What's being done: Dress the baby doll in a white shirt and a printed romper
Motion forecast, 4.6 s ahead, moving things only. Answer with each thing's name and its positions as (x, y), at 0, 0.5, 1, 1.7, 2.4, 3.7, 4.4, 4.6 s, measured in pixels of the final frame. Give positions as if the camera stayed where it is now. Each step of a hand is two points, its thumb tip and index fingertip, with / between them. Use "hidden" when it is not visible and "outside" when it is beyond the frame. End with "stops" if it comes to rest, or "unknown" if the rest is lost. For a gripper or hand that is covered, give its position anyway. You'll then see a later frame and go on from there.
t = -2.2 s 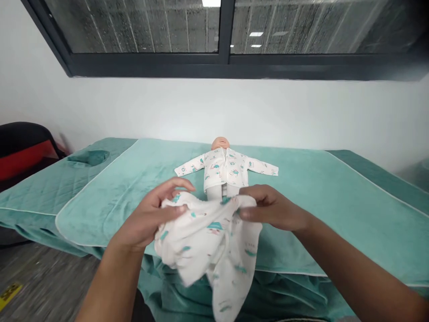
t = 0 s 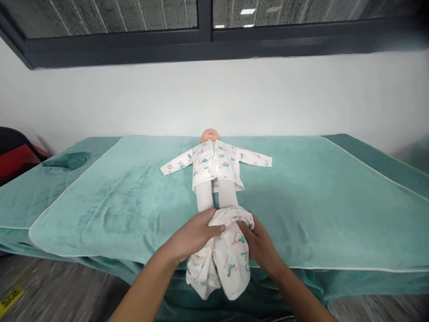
white printed baby pants: (221, 252) (218, 217) (219, 212) (213, 213) (215, 210) (220, 207) (229, 226) (227, 228)
left hand: (227, 224)/(230, 221) (221, 179)/(222, 180) (218, 187)/(218, 184) (202, 182)/(203, 181) (201, 182)/(201, 183) (219, 198)/(217, 195) (218, 220)/(216, 219) (211, 227)/(208, 229)
right hand: (239, 219)/(234, 219) (234, 184)/(232, 185) (235, 177)/(235, 179) (199, 192)/(212, 187) (205, 191)/(208, 186) (211, 185)/(207, 184) (218, 208)/(218, 206) (219, 210)/(220, 205)

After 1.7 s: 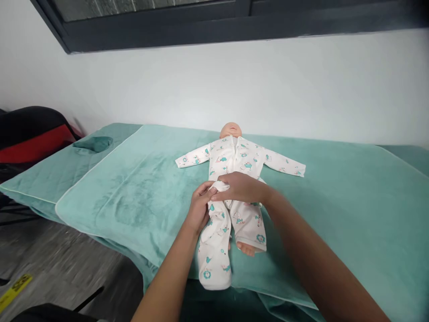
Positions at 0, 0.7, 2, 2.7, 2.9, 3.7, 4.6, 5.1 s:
white printed baby pants: (228, 228) (231, 225) (238, 223) (246, 249) (243, 250) (240, 242) (232, 219) (238, 218)
left hand: (219, 188)/(219, 186) (217, 188)/(217, 188) (238, 212)/(234, 205) (235, 243)/(231, 237) (225, 247)/(219, 244) (213, 225)/(212, 225) (210, 174)/(208, 184) (229, 185)/(229, 174)
right hand: (213, 198)/(229, 195) (221, 200)/(225, 193) (229, 193)/(224, 190) (234, 221)/(235, 219) (234, 223)/(236, 218) (230, 229)/(229, 216) (230, 196)/(228, 196) (241, 177)/(246, 176)

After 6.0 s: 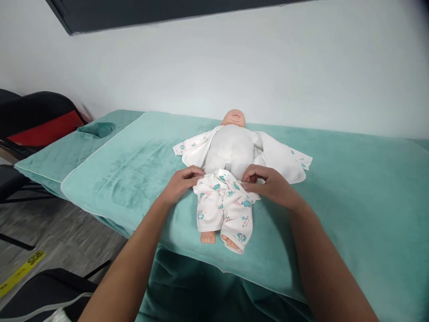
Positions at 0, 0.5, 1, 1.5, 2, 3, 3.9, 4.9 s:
white printed baby pants: (225, 205) (224, 205) (227, 199) (228, 201) (226, 194) (225, 189) (226, 182) (225, 186)
baby doll: (229, 165) (229, 165) (229, 165) (229, 165) (229, 165) (223, 156) (225, 154) (222, 153)
left hand: (204, 179)/(205, 178) (203, 177)/(199, 179) (204, 166)/(206, 171) (213, 184)/(216, 182) (211, 152)/(211, 155) (208, 163)/(210, 157) (211, 151)/(213, 147) (209, 133)/(209, 134)
right hand: (242, 186)/(245, 185) (248, 190)/(254, 186) (254, 172)/(253, 172) (253, 170)/(254, 174) (250, 173)/(253, 174) (250, 164)/(249, 162) (248, 153)/(254, 148) (245, 133)/(248, 137)

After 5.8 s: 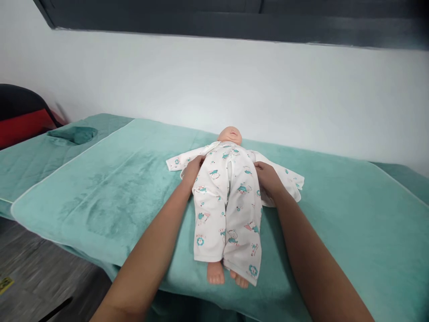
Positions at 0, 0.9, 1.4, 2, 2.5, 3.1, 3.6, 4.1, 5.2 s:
left hand: (211, 165)/(211, 161) (219, 173)/(217, 170) (222, 174)/(221, 164) unknown
right hand: (251, 169)/(248, 170) (249, 169)/(255, 170) (249, 172)/(248, 170) (250, 169)/(252, 167) (249, 171)/(249, 169) (250, 170)/(250, 166) (249, 170)/(250, 165) (247, 185)/(244, 171) (243, 197)/(237, 193)

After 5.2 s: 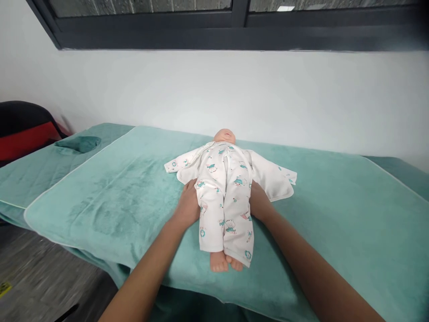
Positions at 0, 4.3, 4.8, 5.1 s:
white printed baby pants: (225, 199) (223, 210) stops
left hand: (210, 198)/(212, 193) (186, 204)/(191, 209) stops

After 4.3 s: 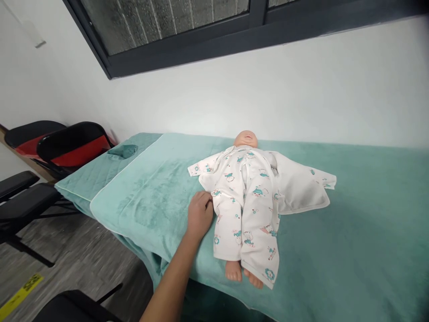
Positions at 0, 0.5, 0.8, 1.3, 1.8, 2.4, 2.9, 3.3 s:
left hand: (208, 202)/(213, 207) (208, 202)/(213, 206) (206, 203)/(213, 204) (222, 273)/(229, 250) (223, 266)/(225, 248) (255, 281)/(258, 261) (237, 299)/(248, 288) (217, 212)/(220, 199)

